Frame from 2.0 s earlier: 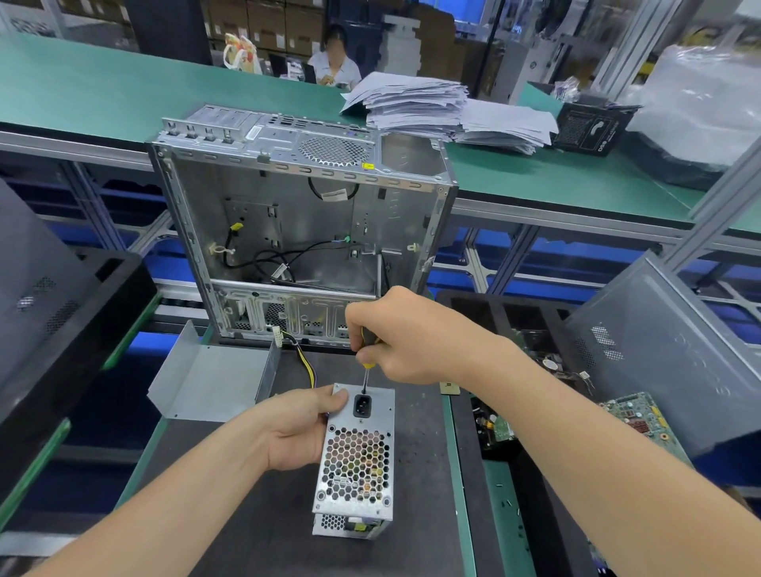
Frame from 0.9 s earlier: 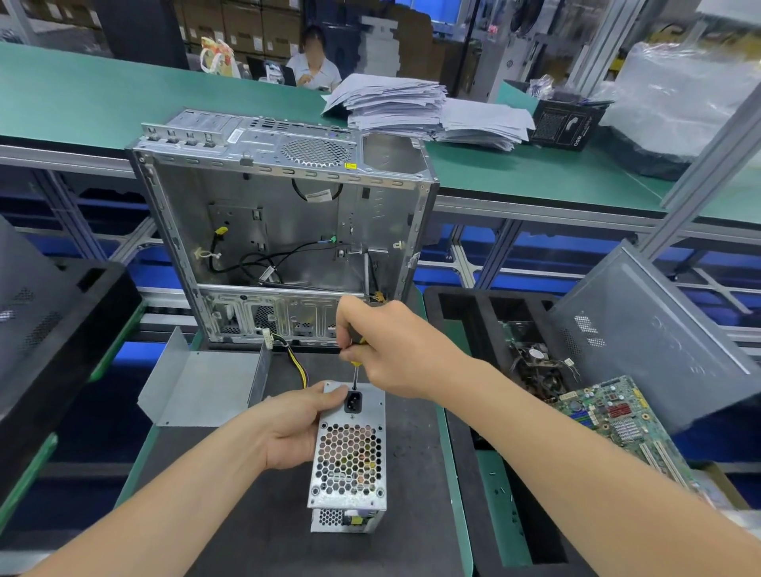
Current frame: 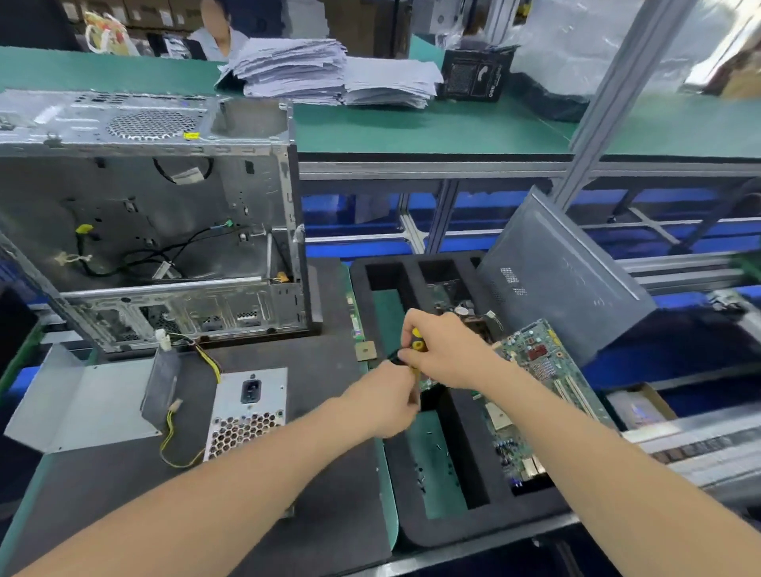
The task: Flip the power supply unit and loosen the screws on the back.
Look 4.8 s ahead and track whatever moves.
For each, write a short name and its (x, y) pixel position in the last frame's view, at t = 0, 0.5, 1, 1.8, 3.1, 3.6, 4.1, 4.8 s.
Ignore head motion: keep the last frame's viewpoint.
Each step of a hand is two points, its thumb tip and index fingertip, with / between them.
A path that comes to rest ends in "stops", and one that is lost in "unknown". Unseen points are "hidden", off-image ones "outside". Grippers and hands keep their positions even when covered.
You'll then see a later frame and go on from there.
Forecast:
silver power supply unit: (247, 422) (247, 422) (247, 422) (247, 422) (247, 422) (251, 444) stops
yellow and black screwdriver: (417, 350) (463, 403) (472, 399) (338, 276) (287, 284) (281, 313) (262, 343) (249, 349)
left hand: (409, 398)/(410, 402) (418, 442)/(426, 440) (422, 431)/(428, 430) (266, 295)/(276, 293) (220, 310)/(236, 303) (232, 388)/(242, 396) (236, 411)/(247, 408) (234, 412)/(246, 407)
right hand: (400, 351)/(409, 344) (473, 414)/(481, 410) (478, 408)/(487, 403) (346, 269)/(360, 269) (292, 272)/(307, 264) (285, 299)/(289, 280) (260, 334)/(256, 312) (246, 345)/(239, 323)

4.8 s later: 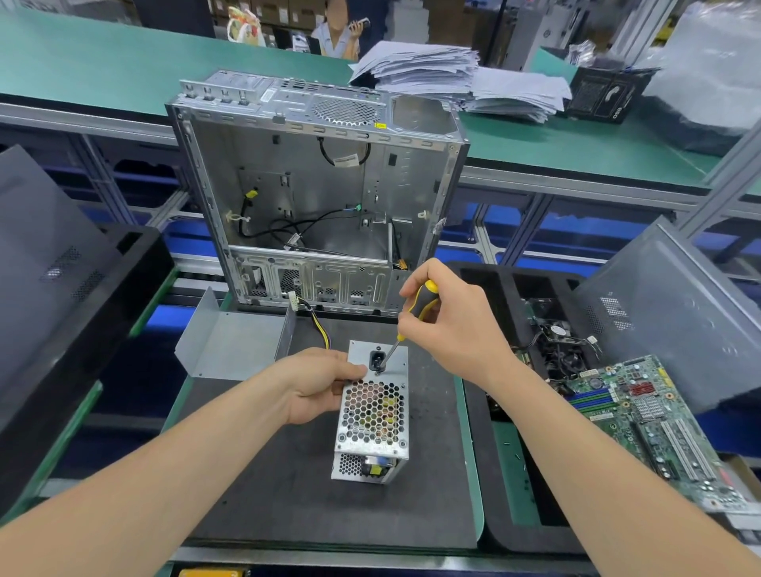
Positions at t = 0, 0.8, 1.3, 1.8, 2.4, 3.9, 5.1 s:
yellow and black screwdriver: (409, 324) (396, 321) (387, 323) (387, 331) (386, 330) (387, 334) (382, 336)
right hand: (404, 319)/(407, 298) (378, 314)/(400, 302) (383, 324)/(380, 308) (355, 307)/(393, 313) (356, 296)/(399, 310) (355, 313)/(390, 307) (390, 325)/(371, 328)

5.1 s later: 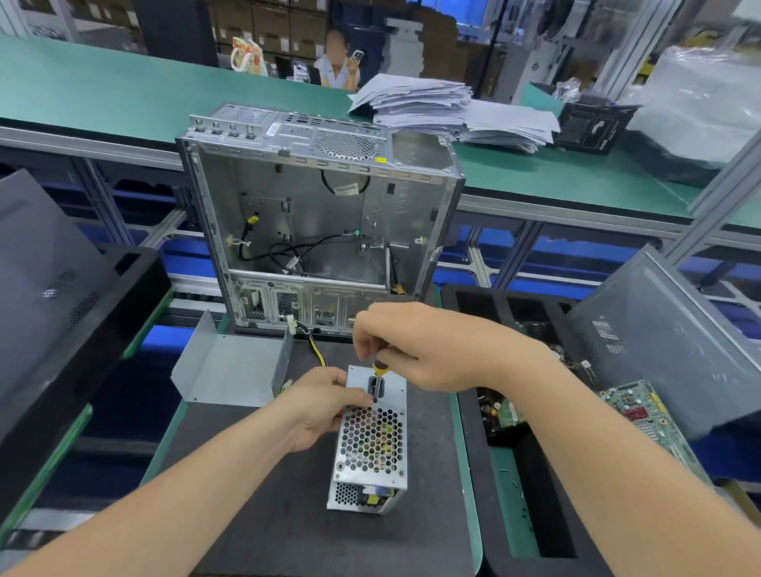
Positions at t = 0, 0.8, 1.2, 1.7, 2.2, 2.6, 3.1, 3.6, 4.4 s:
silver power supply unit: (370, 439) (369, 439) (369, 439) (369, 439) (370, 440) (370, 440) (396, 457) (410, 460) (396, 438)
yellow and black screwdriver: (380, 364) (384, 359) (386, 361) (386, 357) (383, 361) (377, 355) (442, 367) (470, 421) (406, 373)
left hand: (371, 402)/(367, 391) (371, 402)/(364, 392) (370, 402)/(363, 393) (371, 401)/(364, 391) (370, 402)/(366, 392) (371, 402)/(361, 393) (411, 397)/(402, 389) (422, 407)/(427, 397) (370, 399)/(361, 409)
right hand: (389, 353)/(370, 356) (394, 356)/(381, 357) (342, 334)/(415, 348) (370, 349)/(387, 341) (372, 351)/(370, 348) (353, 350)/(370, 336) (418, 366)/(426, 376) (426, 417)/(426, 411) (399, 381)/(373, 376)

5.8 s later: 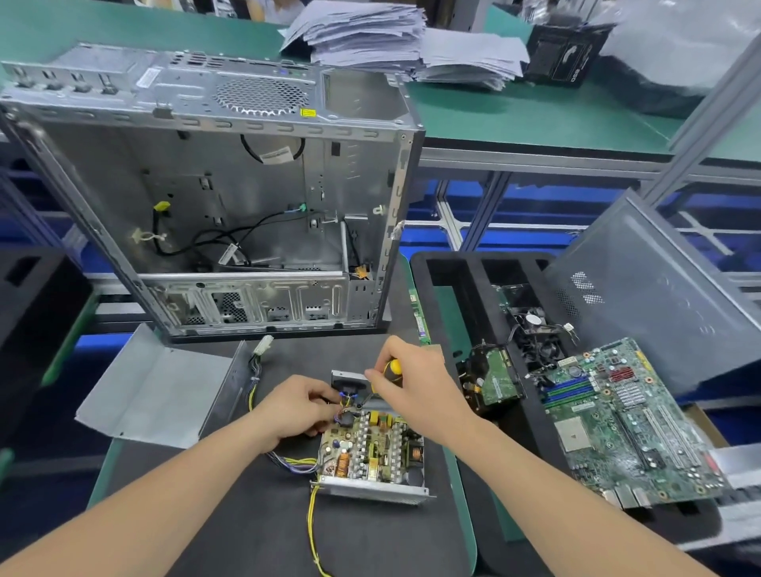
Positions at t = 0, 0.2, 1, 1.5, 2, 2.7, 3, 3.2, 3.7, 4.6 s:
yellow and black screwdriver: (391, 372) (392, 372) (382, 371) (369, 379) (364, 384) (366, 383) (369, 382) (372, 389) stops
left hand: (335, 412)/(339, 405) (340, 409)/(341, 404) (342, 415)/(341, 406) (333, 389)/(350, 369) (360, 407)/(357, 383) (352, 398)/(351, 377) (353, 398)/(346, 377) (354, 398)/(345, 376) (345, 405)/(361, 378) (338, 406)/(354, 384)
right hand: (369, 370)/(382, 375) (369, 370)/(382, 376) (360, 375)/(376, 370) (347, 377)/(365, 364) (359, 358)/(382, 361) (365, 372)/(376, 361) (374, 377)/(379, 365) (368, 365)/(383, 358) (360, 362)/(381, 359) (345, 363)/(403, 373)

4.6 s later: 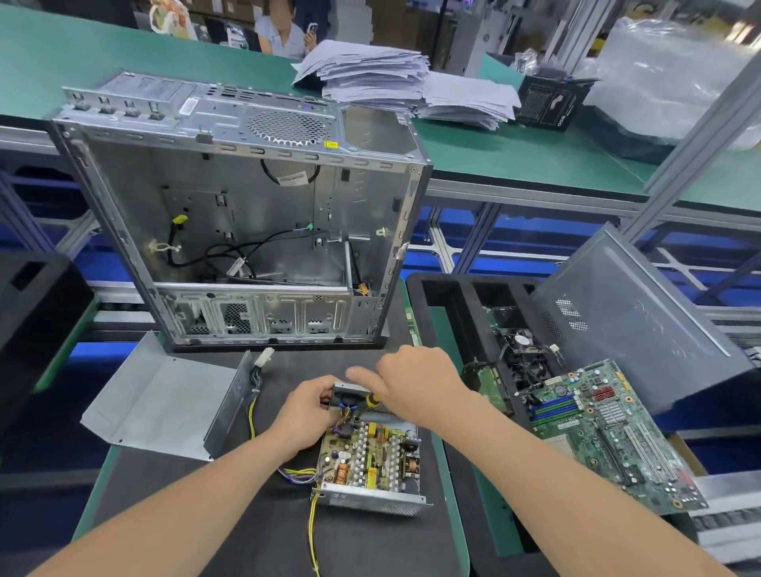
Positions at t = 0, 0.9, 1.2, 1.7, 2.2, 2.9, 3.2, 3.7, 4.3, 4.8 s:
yellow and black screwdriver: (373, 399) (376, 392) (379, 391) (376, 393) (375, 390) (368, 395) (364, 382) (363, 392) (367, 402) (369, 399)
right hand: (349, 373)/(402, 385) (374, 388)/(381, 382) (377, 387)/(384, 381) (374, 390)/(381, 384) (372, 390)/(379, 382) (373, 390)/(367, 384) (346, 381)/(369, 368) (362, 385)/(368, 370) (354, 380)/(384, 371) (354, 376)/(377, 362)

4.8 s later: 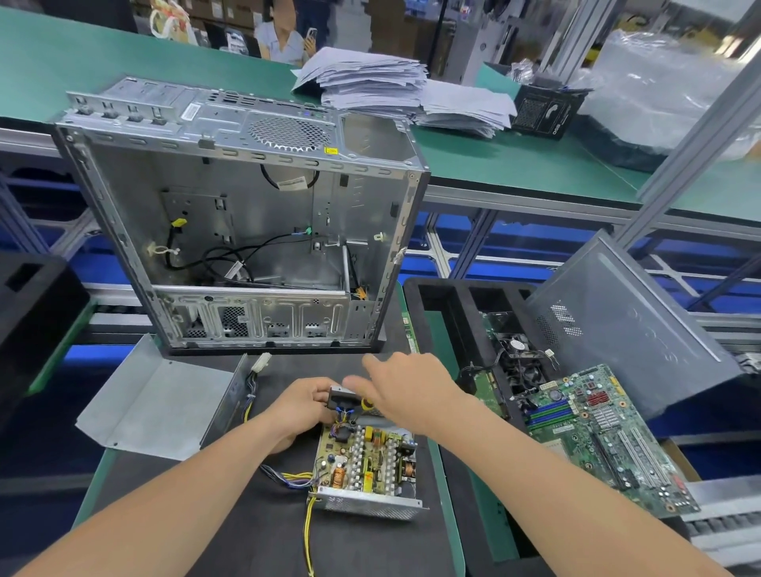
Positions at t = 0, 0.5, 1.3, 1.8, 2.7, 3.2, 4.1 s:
yellow and black screwdriver: (366, 403) (364, 398) (368, 394) (362, 401) (364, 397) (363, 397) (381, 382)
left hand: (325, 428)/(347, 404) (324, 429)/(346, 406) (326, 429)/(346, 405) (325, 429)/(345, 405) (329, 429)/(348, 405) (327, 427)/(346, 405) (308, 420)/(342, 402)
right hand: (352, 380)/(374, 367) (364, 394)/(369, 381) (364, 390)/(375, 377) (350, 383)/(373, 375) (366, 393)/(373, 381) (359, 386)/(371, 381) (380, 361)/(406, 373)

